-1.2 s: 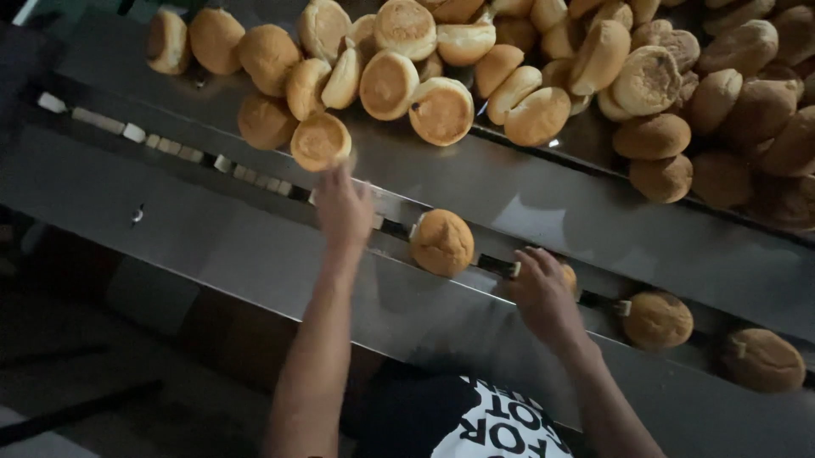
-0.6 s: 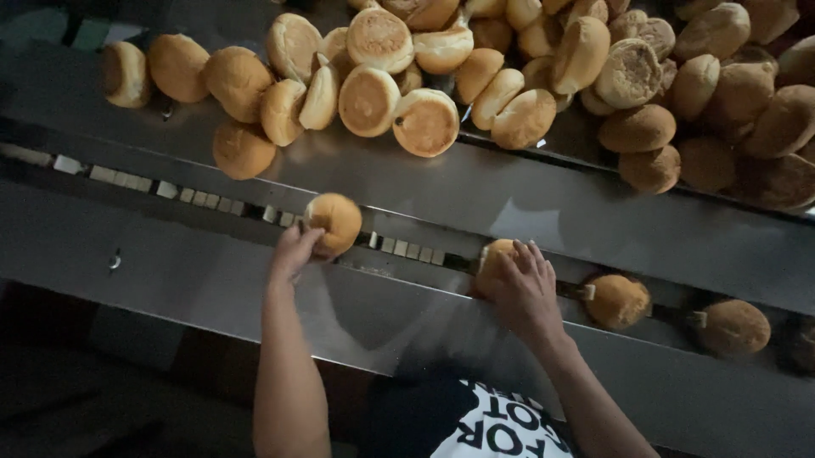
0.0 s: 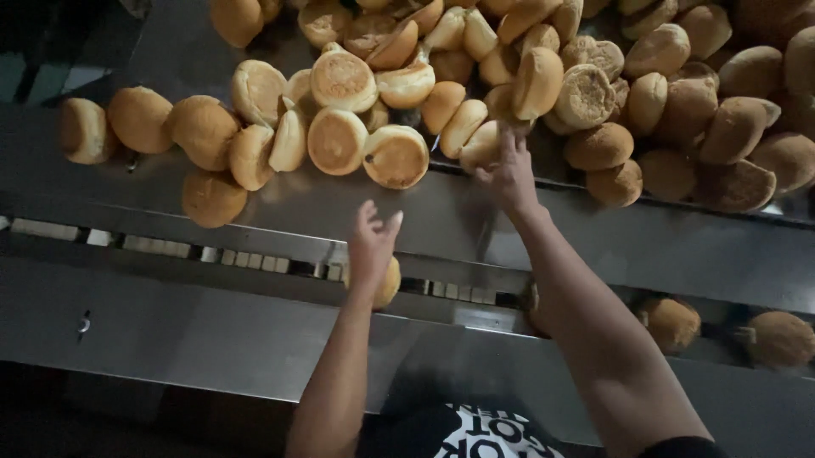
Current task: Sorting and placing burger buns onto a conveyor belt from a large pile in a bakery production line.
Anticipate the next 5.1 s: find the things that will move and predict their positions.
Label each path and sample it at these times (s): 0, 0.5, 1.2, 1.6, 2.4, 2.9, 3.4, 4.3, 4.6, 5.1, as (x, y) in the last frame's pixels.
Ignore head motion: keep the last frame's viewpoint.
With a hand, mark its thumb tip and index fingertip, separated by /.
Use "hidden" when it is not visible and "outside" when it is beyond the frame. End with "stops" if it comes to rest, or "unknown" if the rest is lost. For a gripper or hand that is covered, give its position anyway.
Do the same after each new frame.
golden burger bun: (485, 149) (479, 226) (646, 313) (719, 334) outside outside outside hidden hidden hidden
burger bun with dark speck: (396, 156) (414, 168) (526, 256) (557, 290) outside stops
brown burger bun: (599, 146) (599, 146) (599, 146) (599, 146) (519, 200) (418, 284) (569, 304) stops
brown burger bun: (614, 182) (614, 182) (614, 182) (614, 182) (537, 231) (507, 298) (541, 309) (680, 313) stops
golden burger bun: (337, 140) (337, 140) (337, 140) (337, 140) (337, 140) (337, 140) (337, 140) (416, 210) (419, 261) (420, 277)
golden burger bun: (462, 127) (462, 127) (462, 127) (462, 127) (462, 127) (462, 127) (462, 127) (489, 193) (518, 263) (516, 305)
golden burger bun: (441, 106) (441, 106) (441, 106) (441, 106) (441, 106) (441, 106) (441, 106) (483, 159) (522, 228) (521, 279)
left hand: (403, 215)/(370, 204) (402, 168)/(385, 174) (472, 249)/(471, 219) (453, 306)/(474, 276) (508, 289)/(463, 270) (406, 289)/(367, 264) (419, 279)/(392, 257) (413, 224)/(411, 215) (398, 265)/(389, 254) (444, 297)/(436, 274)
right hand: (474, 172)/(502, 116) (500, 256)/(514, 202) (593, 339)/(601, 312) (650, 315)/(655, 297) (525, 223)/(530, 182) (495, 319)/(488, 285) (518, 278)/(523, 246) (488, 184)/(492, 152) (535, 261)/(536, 226) (532, 306)/(543, 287)

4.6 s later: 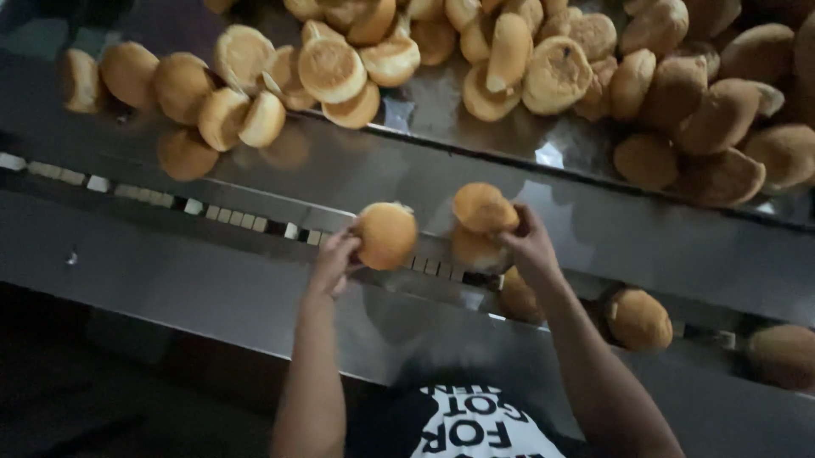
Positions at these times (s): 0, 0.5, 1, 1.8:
golden burger bun: (385, 235) (376, 249) (432, 258) (523, 285)
golden burger bun: (478, 244) (475, 288) (529, 284) (529, 284)
golden burger bun: (484, 209) (483, 262) (565, 273) (435, 266)
left hand: (359, 236)/(356, 226) (398, 271)/(393, 248) (434, 279)/(432, 256) (374, 204)/(341, 169)
right hand: (491, 243)/(498, 207) (490, 290)/(501, 272) (566, 305)/(580, 278) (456, 283)/(455, 269)

